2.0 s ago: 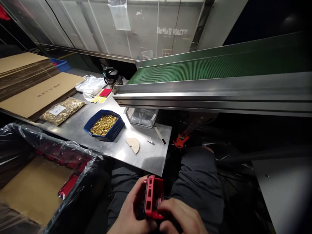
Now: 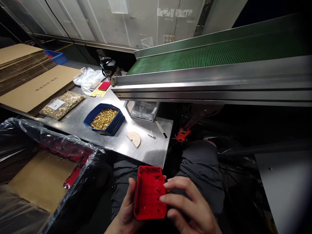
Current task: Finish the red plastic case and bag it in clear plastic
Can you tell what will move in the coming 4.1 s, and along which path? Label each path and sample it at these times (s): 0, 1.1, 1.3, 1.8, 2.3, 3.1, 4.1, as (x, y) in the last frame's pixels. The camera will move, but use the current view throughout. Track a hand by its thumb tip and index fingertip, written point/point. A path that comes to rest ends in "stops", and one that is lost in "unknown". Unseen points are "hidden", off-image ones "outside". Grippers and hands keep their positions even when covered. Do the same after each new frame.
red plastic case with black trim: (150, 193) outside outside outside outside outside outside
left hand: (133, 176)/(161, 181) (149, 212)/(178, 227) (153, 204)/(183, 230) (154, 198)/(180, 224) (155, 198)/(180, 222) (156, 195)/(170, 227) (156, 193)/(173, 225)
right hand: (169, 217)/(162, 199) (173, 218)/(170, 206) (170, 221)/(164, 213) (174, 200)/(165, 212) (176, 199)/(167, 203) (175, 196)/(166, 205) (184, 193)/(177, 199)

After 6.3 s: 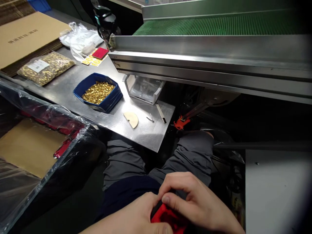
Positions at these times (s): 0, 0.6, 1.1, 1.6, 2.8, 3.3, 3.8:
red plastic case with black trim: (168, 219) (146, 221) (137, 214) (129, 233) outside outside hidden
small metal nail clipper: (150, 118) (150, 120) (158, 137) (177, 201) outside outside (147, 230)
right hand: (163, 198)/(160, 204) (154, 118)/(148, 119) (157, 142)/(157, 138) (173, 218)/(169, 217) outside outside outside

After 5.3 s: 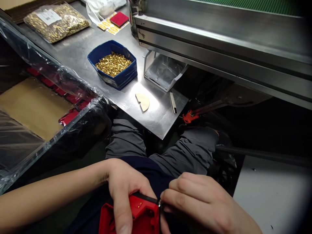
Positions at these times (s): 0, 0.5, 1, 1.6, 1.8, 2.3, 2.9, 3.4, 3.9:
red plastic case with black trim: (136, 217) (135, 216) (139, 204) (140, 196) (142, 194) (147, 189) (147, 184) (149, 194) (145, 192)
small metal nail clipper: (161, 204) (182, 201) (173, 141) (167, 137) (171, 139) (153, 175) (148, 176) (175, 157) (169, 137)
left hand: outside outside (120, 206)/(168, 200) (122, 196)/(162, 176) (132, 188)/(160, 173) (155, 208)/(171, 176) (160, 214)/(167, 175) (150, 193)/(157, 168) (137, 187)/(154, 160)
right hand: (171, 212)/(162, 204) (179, 205)/(175, 203) (171, 143)/(170, 139) (165, 138)/(167, 136) (169, 141)/(168, 140) (155, 184)/(159, 179) (150, 184)/(152, 183) (173, 161)/(174, 158) (167, 138)/(169, 138)

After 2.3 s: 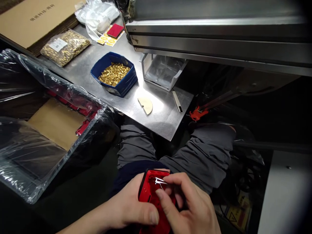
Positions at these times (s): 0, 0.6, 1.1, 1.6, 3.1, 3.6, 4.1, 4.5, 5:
red plastic case with black trim: (154, 198) (152, 193) (158, 201) (154, 200) (153, 210) (152, 204) (150, 198) stops
small metal nail clipper: (161, 181) (157, 181) (184, 160) (177, 138) (157, 179) (178, 151) (155, 188) (152, 187) (153, 185)
left hand: (161, 221)/(180, 182) (167, 228)/(174, 182) (157, 201)/(165, 172) (143, 196)/(162, 165) (157, 205)/(169, 169) (152, 198)/(167, 166) outside/(159, 160) outside/(160, 161) outside/(162, 161)
right hand: (163, 190)/(167, 185) (159, 191)/(160, 189) (181, 164)/(183, 161) (174, 140)/(177, 139) (167, 186)/(162, 181) (178, 154)/(179, 151) (156, 195)/(157, 196) (152, 198)/(151, 198) (155, 192)/(155, 199)

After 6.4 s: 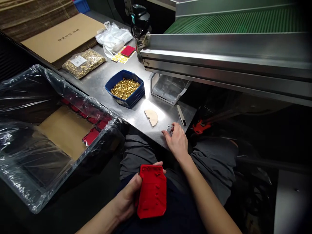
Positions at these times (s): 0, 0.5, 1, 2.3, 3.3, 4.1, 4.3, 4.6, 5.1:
red plastic case with black trim: (152, 191) (145, 182) (161, 157) (135, 202) (143, 208) (142, 211) (141, 209) (142, 210) (141, 206)
beige half-round buffing pad: (152, 117) (152, 117) (152, 117) (149, 115) (159, 200) (157, 220) (156, 203) (158, 207) (151, 212)
left hand: (140, 174)/(158, 164) (138, 155)/(159, 159) (138, 143)/(153, 143) (132, 168)/(149, 174) (147, 174)/(158, 179) (146, 177)/(157, 182) (145, 177)/(156, 182) (145, 176)/(157, 182) (147, 175)/(159, 183)
right hand: (165, 130)/(171, 126) (177, 164)/(175, 159) (172, 157)/(163, 155) (149, 118)/(152, 116) (160, 218)/(158, 214) (160, 224)/(159, 221) (160, 218)/(158, 216) (158, 217)/(159, 219) (160, 225)/(161, 226)

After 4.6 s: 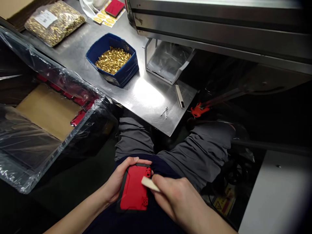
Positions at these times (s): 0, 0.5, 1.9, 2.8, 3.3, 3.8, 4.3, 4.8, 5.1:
red plastic case with black trim: (135, 188) (135, 184) (132, 183) (133, 184) (131, 182) (119, 169) (122, 151) (126, 157) (125, 157)
beige half-round buffing pad: (151, 185) (143, 189) (175, 183) (148, 189) (152, 159) (147, 96) stops
orange air blow gun: (199, 110) (199, 110) (199, 110) (199, 110) (199, 110) (199, 110) (197, 127) (150, 165) (151, 173)
left hand: (139, 158)/(150, 162) (140, 156)/(153, 164) (135, 154)/(149, 161) (137, 154)/(148, 161) (136, 151)/(146, 159) (103, 151)/(126, 144) (116, 138)/(127, 134) (120, 145)/(128, 138) (118, 144)/(128, 138)
right hand: (150, 194)/(151, 195) (152, 200)/(153, 201) (172, 190)/(170, 190) (147, 191)/(150, 193) (150, 161)/(153, 160) (187, 101)/(185, 101) (200, 128)/(194, 125) (163, 171)/(164, 169) (162, 172)/(165, 169)

